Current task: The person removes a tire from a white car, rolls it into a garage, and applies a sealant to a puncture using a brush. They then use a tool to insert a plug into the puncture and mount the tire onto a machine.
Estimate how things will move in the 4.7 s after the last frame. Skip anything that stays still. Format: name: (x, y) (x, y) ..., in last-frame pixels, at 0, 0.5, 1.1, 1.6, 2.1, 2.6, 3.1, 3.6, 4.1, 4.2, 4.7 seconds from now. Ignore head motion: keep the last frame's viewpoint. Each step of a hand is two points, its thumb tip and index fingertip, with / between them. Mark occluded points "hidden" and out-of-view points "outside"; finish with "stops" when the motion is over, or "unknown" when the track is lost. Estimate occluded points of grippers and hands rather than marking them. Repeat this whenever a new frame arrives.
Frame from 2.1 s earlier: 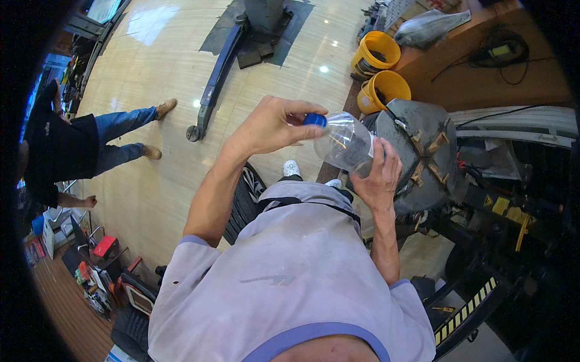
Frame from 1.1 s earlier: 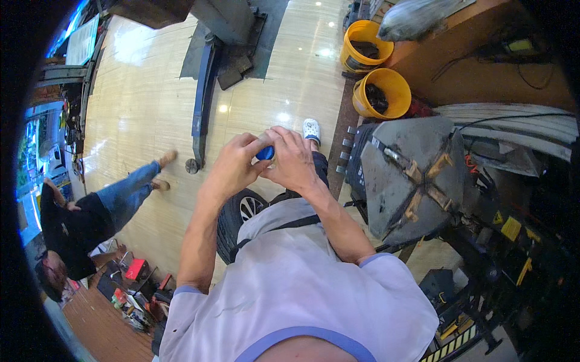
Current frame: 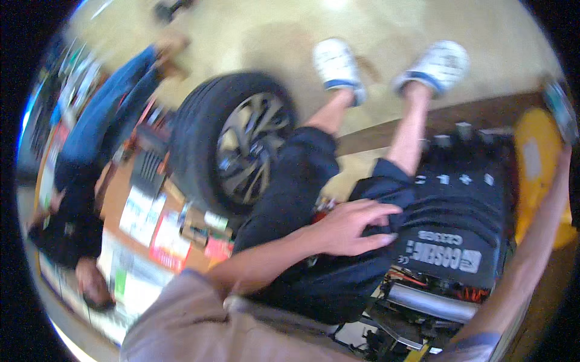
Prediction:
car tire on alloy wheel: (236, 145) (236, 145) (236, 145) (233, 152) (236, 146) (242, 130) (235, 122) (227, 121) (225, 119) (223, 119) (215, 121)
left hand: (386, 241)/(398, 211) (363, 233)/(374, 201) (200, 209)/(194, 201) (207, 196)/(197, 188) (210, 194)/(199, 188) (194, 168)/(186, 165) (186, 166)/(180, 163) (186, 166)/(181, 164) (193, 159)/(189, 158) (194, 158)/(190, 157) (196, 156)/(193, 155)

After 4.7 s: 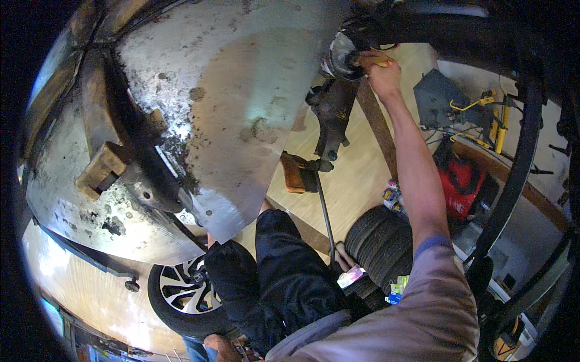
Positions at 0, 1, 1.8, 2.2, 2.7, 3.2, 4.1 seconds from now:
car tire on alloy wheel: (188, 294) (200, 292) (201, 315) (206, 314) (207, 314) (207, 314) (214, 311)
paintbrush with yellow handle: (368, 61) (407, 82) (180, 282) (191, 324) (193, 332) (197, 333) (211, 336)
left hand: (199, 319)/(199, 321) (212, 331)/(210, 333) (214, 329)/(211, 333) (221, 330)/(218, 332) (221, 330)/(218, 332) (220, 331)/(216, 332) (235, 328)/(232, 328)
right hand: (367, 59)/(364, 52) (401, 73)/(391, 70) (177, 292)/(174, 289) (189, 329)/(186, 325) (196, 342)/(191, 336) (200, 341)/(194, 337) (219, 346)/(213, 344)

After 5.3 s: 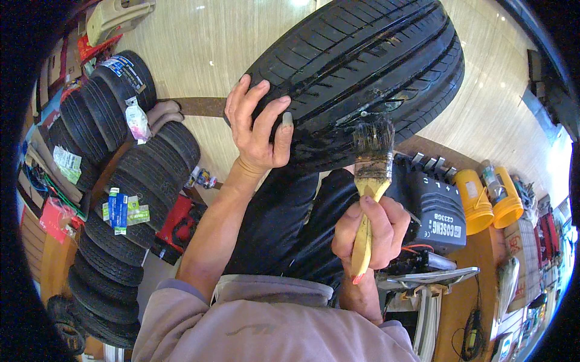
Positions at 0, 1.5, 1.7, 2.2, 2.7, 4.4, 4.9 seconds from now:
car tire on alloy wheel: (349, 83) (349, 85) (350, 85) (350, 86) (364, 77) (336, 20) (316, 16)
paintbrush with yellow handle: (371, 192) (373, 190) (375, 182) (377, 205) (373, 231) (359, 262) (356, 262)
left hand: (289, 121)/(285, 99) (285, 120)/(283, 98) (283, 121)/(281, 96) (285, 119)/(281, 98) (278, 105)/(293, 79) unknown
right hand: (355, 206)/(368, 196) (358, 202)/(370, 194) (358, 191)/(369, 181) (358, 218)/(375, 210) (378, 247)/(380, 236) (370, 246)/(370, 246) (379, 232)/(379, 234)

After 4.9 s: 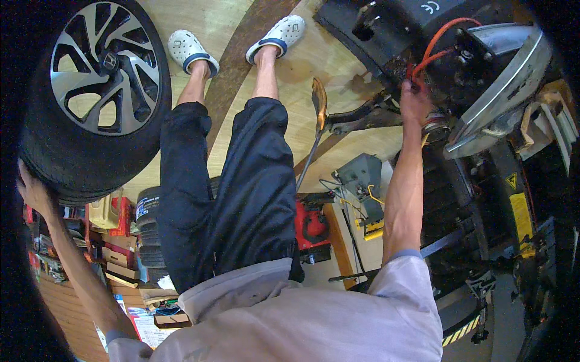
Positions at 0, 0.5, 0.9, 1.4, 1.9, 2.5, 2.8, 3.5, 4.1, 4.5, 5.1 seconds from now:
car tire on alloy wheel: (97, 95) (90, 109) (71, 109) (45, 125) (43, 137) (66, 148) (87, 114) (123, 107) (119, 109) (118, 113) (118, 113)
red-handled valve core screwdriver: (411, 76) (397, 94) (234, 44) hidden hidden (58, 117) (65, 136) (197, 37) (190, 60) (152, 96) (150, 102)
right hand: (404, 80)/(413, 80) (386, 103)/(396, 90) (223, 55)/(233, 39) unknown

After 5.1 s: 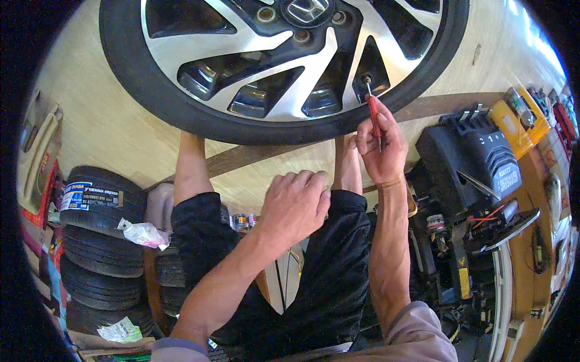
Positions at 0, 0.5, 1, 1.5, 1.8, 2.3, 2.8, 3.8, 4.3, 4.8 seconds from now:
red-handled valve core screwdriver: (373, 109) (378, 95) (377, 92) (381, 85) (383, 88) (392, 89) (391, 97) (389, 89) (384, 88) hidden
left hand: (323, 194)/(322, 175) (330, 177)/(333, 159) (330, 185)/(335, 163) (337, 185)/(344, 162) (338, 181)/(345, 152) (339, 170)/(345, 138) (341, 168)/(347, 138) (336, 175)/(346, 142) (332, 155)/(337, 122) (339, 156)/(344, 125)
right hand: (383, 113)/(366, 97) (378, 102)/(377, 97) (380, 100)/(380, 94) (383, 94)/(386, 100) (386, 85)/(383, 88) (390, 86)/(389, 95) (390, 90)/(391, 100) (381, 81)/(392, 99) (385, 90)/(399, 95) (385, 90)/(401, 92)

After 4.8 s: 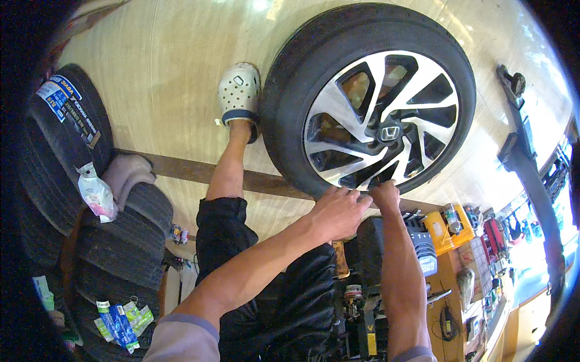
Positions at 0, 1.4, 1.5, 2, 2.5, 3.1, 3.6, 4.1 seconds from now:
left hand: (357, 215)/(364, 199) (354, 214)/(361, 198) (351, 212)/(358, 197) (351, 214)/(358, 200) (351, 218)/(358, 201) (348, 224)/(361, 200) (353, 214)/(363, 199) (354, 213)/(365, 198)

